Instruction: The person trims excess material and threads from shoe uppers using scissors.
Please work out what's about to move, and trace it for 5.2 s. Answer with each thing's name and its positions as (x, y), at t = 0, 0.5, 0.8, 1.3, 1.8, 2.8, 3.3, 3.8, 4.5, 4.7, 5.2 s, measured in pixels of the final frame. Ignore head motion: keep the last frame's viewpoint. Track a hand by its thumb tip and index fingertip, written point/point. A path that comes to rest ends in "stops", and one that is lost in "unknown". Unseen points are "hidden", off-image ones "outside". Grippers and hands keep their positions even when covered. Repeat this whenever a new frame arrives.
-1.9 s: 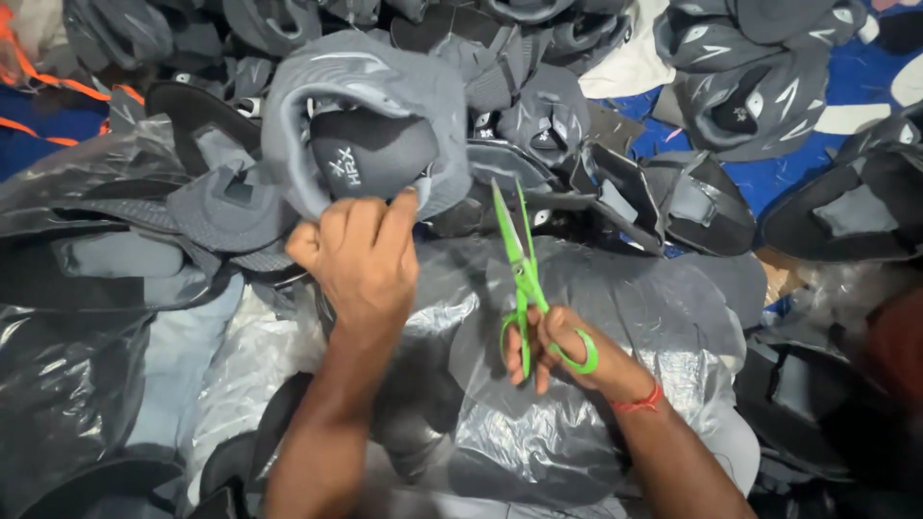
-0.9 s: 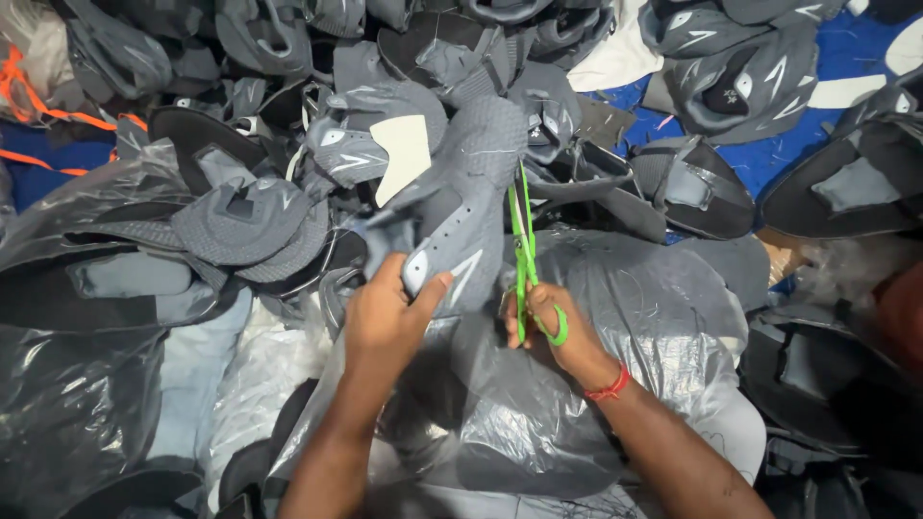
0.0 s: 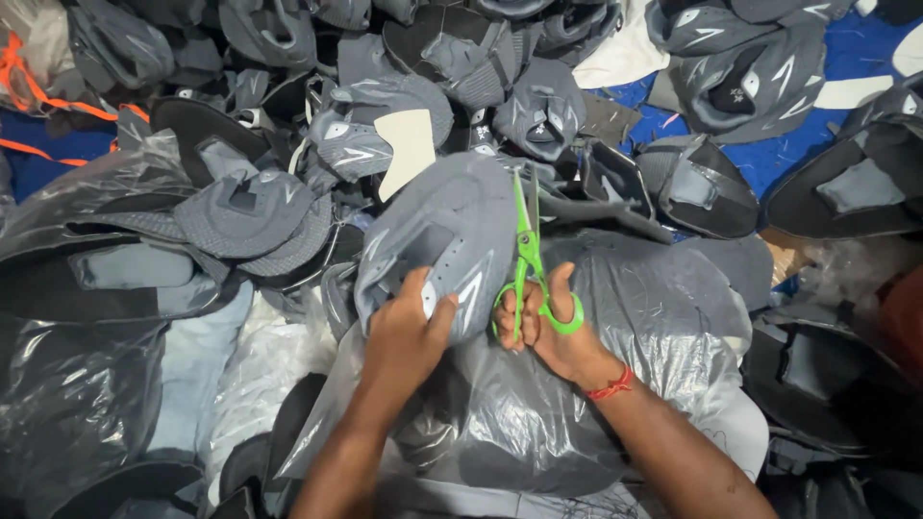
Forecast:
green-handled scissors: (528, 245) (640, 233) (627, 226) (605, 215) (653, 222) (612, 224) (521, 274) (496, 286) (490, 289) (489, 290) (483, 303)
grey knit shoe upper: (437, 245) (334, 202) (486, 229) (462, 261) (547, 235) (496, 273) (342, 228) (335, 229) stops
left hand: (452, 296)/(428, 267) (362, 270)/(339, 240) (434, 361)/(461, 317) (367, 332)/(414, 302) (531, 351)/(524, 289) (463, 338)/(475, 306) (404, 318)/(391, 293) (400, 310)/(381, 281) (393, 310)/(369, 273) stops
right hand: (571, 265)/(514, 312) (562, 261)/(569, 264) (563, 261)/(563, 257) (604, 284)/(546, 259) (573, 282)/(563, 241) (542, 282)/(541, 238) (511, 321)/(561, 297) (494, 335)/(537, 309) (489, 340)/(529, 309) (491, 336)/(532, 311) (485, 350)/(528, 317)

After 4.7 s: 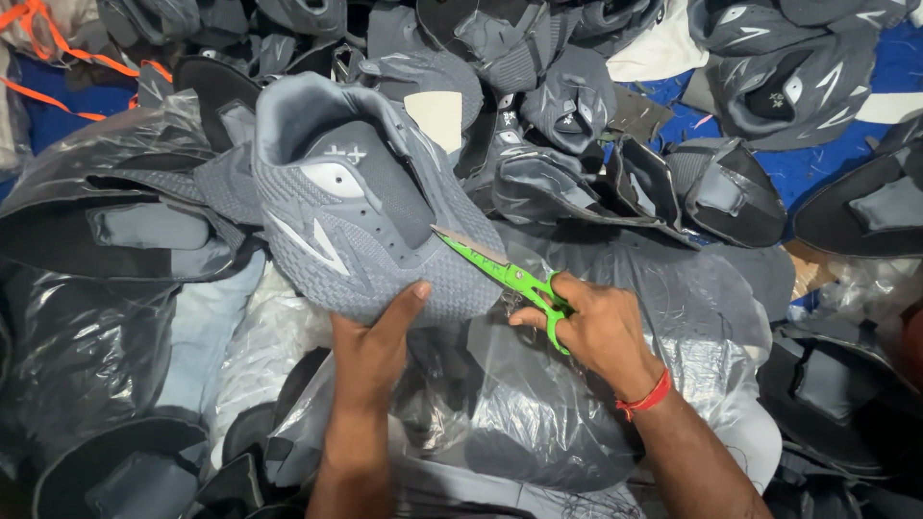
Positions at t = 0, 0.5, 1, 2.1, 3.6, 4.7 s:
green-handled scissors: (515, 277) (508, 290) (518, 271) (617, 226) (545, 246) (530, 255)
grey knit shoe upper: (372, 205) (368, 208) (376, 209) (487, 257) (408, 266) (400, 195)
left hand: (420, 289)/(397, 250) (418, 283)/(397, 251) (380, 280)/(377, 249) (515, 288)/(492, 253) (335, 220)/(361, 190) (413, 272)/(420, 259)
right hand: (513, 323)/(556, 302) (507, 338)/(553, 308) (512, 320)/(550, 304) (542, 285)/(548, 248) (515, 314)/(529, 286) (520, 300)/(561, 282)

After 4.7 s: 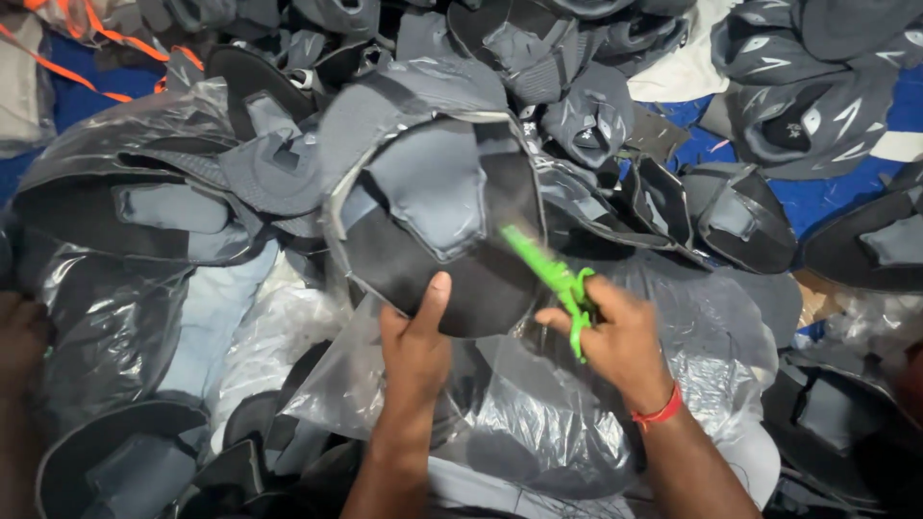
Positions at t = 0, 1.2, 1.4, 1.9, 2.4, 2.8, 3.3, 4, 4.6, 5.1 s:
green-handled scissors: (554, 274) (521, 282) (520, 281) (521, 278) (514, 296) (539, 265) (622, 290) (592, 250) (560, 260) (605, 235)
grey knit shoe upper: (436, 205) (394, 209) (397, 208) (398, 207) (410, 211) (414, 213) (532, 247) (419, 220) (424, 218) (450, 228)
left hand: (442, 280)/(448, 268) (421, 287)/(423, 267) (427, 287)/(431, 271) (423, 284)/(428, 269) (415, 286)/(420, 269) (423, 289)/(429, 271) (504, 309)/(500, 291) (409, 280)/(419, 271) (414, 286)/(419, 271) (430, 289)/(433, 272)
right hand: (541, 317)/(583, 303) (519, 325)/(559, 311) (518, 328)/(557, 313) (522, 324)/(557, 314) (514, 347)/(552, 316) (526, 322)/(550, 315) (531, 301)/(565, 287) (558, 304)/(601, 280) (535, 311)/(569, 305) (570, 290)/(586, 291)

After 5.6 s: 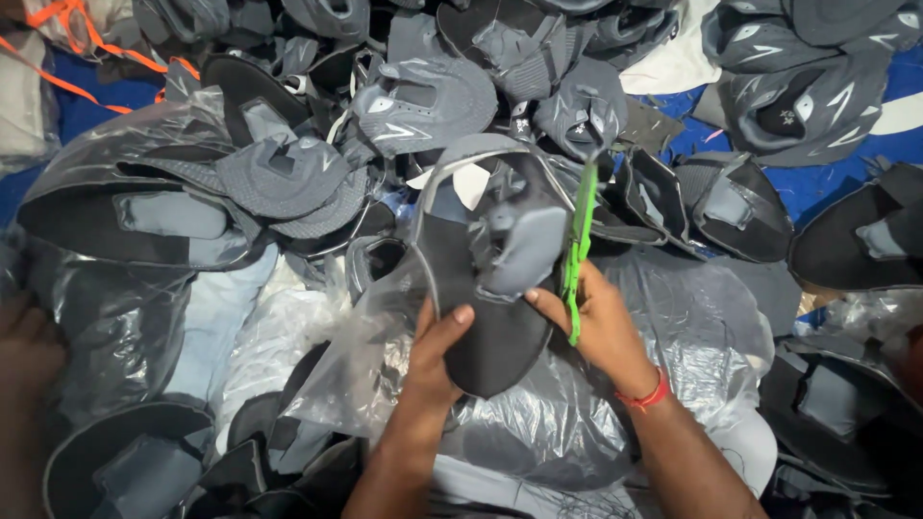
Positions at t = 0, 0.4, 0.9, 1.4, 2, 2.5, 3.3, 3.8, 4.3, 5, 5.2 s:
green-handled scissors: (580, 238) (521, 326) (505, 319) (502, 316) (500, 315) (546, 280) (648, 227) (647, 221) (670, 217) (595, 260) (533, 284)
grey knit shoe upper: (490, 259) (423, 243) (432, 239) (404, 233) (416, 222) (369, 219) (518, 264) hidden hidden hidden hidden
grey knit shoe upper: (565, 200) (565, 200) (565, 200) (565, 200) (565, 200) (565, 200) (565, 200) (565, 200) (550, 208) (408, 135) (419, 133)
grey shoe upper with black lining: (653, 198) (653, 198) (653, 198) (653, 198) (653, 198) (653, 198) (653, 198) (653, 198) (653, 198) (520, 187) (513, 188)
left hand: (460, 312)/(470, 269) (389, 287)/(393, 248) (419, 302)/(392, 244) (419, 307)/(356, 243) (374, 272)/(306, 203) (313, 270)/(363, 265) (460, 288)/(470, 271) (684, 417)/(710, 383) (567, 227)/(567, 251) (381, 154)/(374, 122) (388, 177)/(381, 138)
right hand: (530, 296)/(542, 277) (565, 415)/(530, 384) (573, 379)/(528, 393) (558, 385)/(547, 395) (507, 390)/(543, 331) (525, 335)/(563, 312) (584, 274)/(597, 282) (618, 249)/(606, 263) (635, 254)/(615, 260) (588, 324)/(565, 323) (540, 329)/(535, 353)

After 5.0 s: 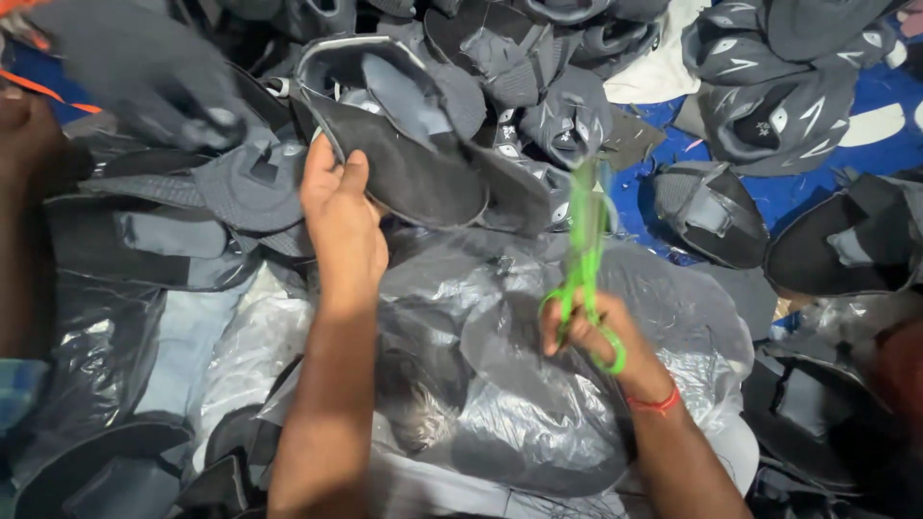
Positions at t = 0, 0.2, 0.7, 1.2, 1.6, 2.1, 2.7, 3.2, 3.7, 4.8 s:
green-handled scissors: (583, 262) (521, 286) (528, 262) (503, 291) (520, 281) (579, 236) (545, 248) (639, 240) (664, 250) (556, 272)
grey knit shoe upper: (392, 133) (404, 132) (466, 170) (394, 158) (468, 171) (354, 133) (441, 170) (532, 253) (546, 233) (417, 211)
grey shoe upper with black lining: (508, 187) (501, 189) (517, 221) (495, 197) (567, 226) (575, 140) (556, 155) stops
left hand: (365, 154)/(358, 120) (373, 177)/(365, 137) (426, 235)/(424, 201) (360, 216)/(348, 188) (409, 232)/(416, 189) (333, 204)/(318, 161) (359, 211)/(348, 177) (581, 408)/(593, 367) (466, 282)/(477, 308) (442, 298)/(453, 286)
right hand: (577, 327)/(553, 325) (528, 332)/(523, 355) (530, 300)/(534, 328) (551, 313)/(512, 369) (581, 302)/(511, 354) (541, 276)/(544, 290) (540, 284)/(568, 282) (573, 272)/(565, 267) (562, 318)/(571, 240) (543, 318)/(590, 292)

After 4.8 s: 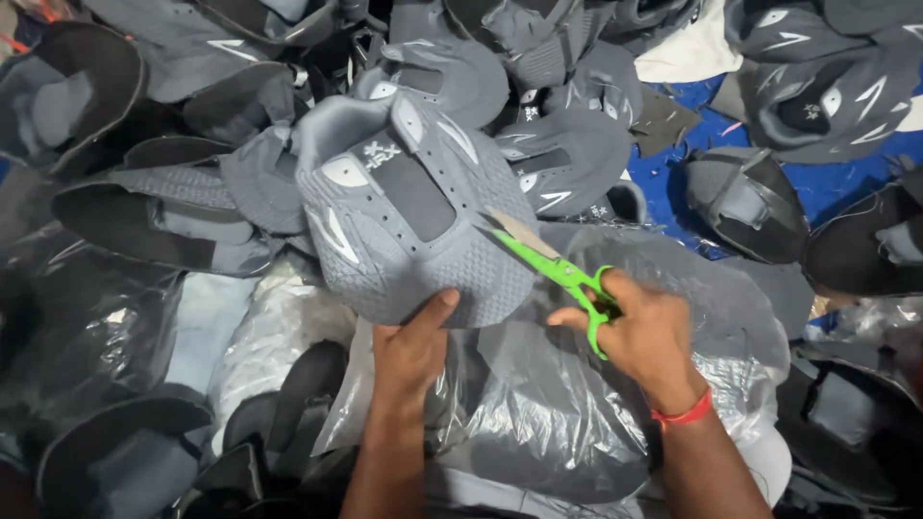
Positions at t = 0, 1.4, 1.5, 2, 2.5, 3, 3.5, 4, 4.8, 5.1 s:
green-handled scissors: (564, 272) (536, 276) (536, 275) (510, 293) (530, 278) (684, 229) (643, 241) (689, 222) (518, 303) (511, 311)
grey knit shoe upper: (415, 213) (400, 223) (401, 222) (393, 238) (370, 217) (541, 255) (513, 272) (545, 262) (402, 276) (407, 277)
left hand: (445, 302)/(455, 291) (427, 313)/(420, 281) (428, 312)/(419, 280) (454, 304)/(449, 277) (443, 303)/(438, 288) (479, 311)/(452, 264) (525, 336)/(517, 350) (348, 269)/(358, 254) (399, 296)/(374, 288) (407, 301)/(380, 291)
right hand: (551, 321)/(599, 293) (538, 312)/(579, 298) (538, 311)/(586, 303) (507, 344)/(550, 313) (520, 325)/(562, 307) (603, 287)/(604, 225) (563, 323)/(555, 243) (604, 277)/(604, 222) (509, 391)/(522, 333) (507, 391)/(521, 343)

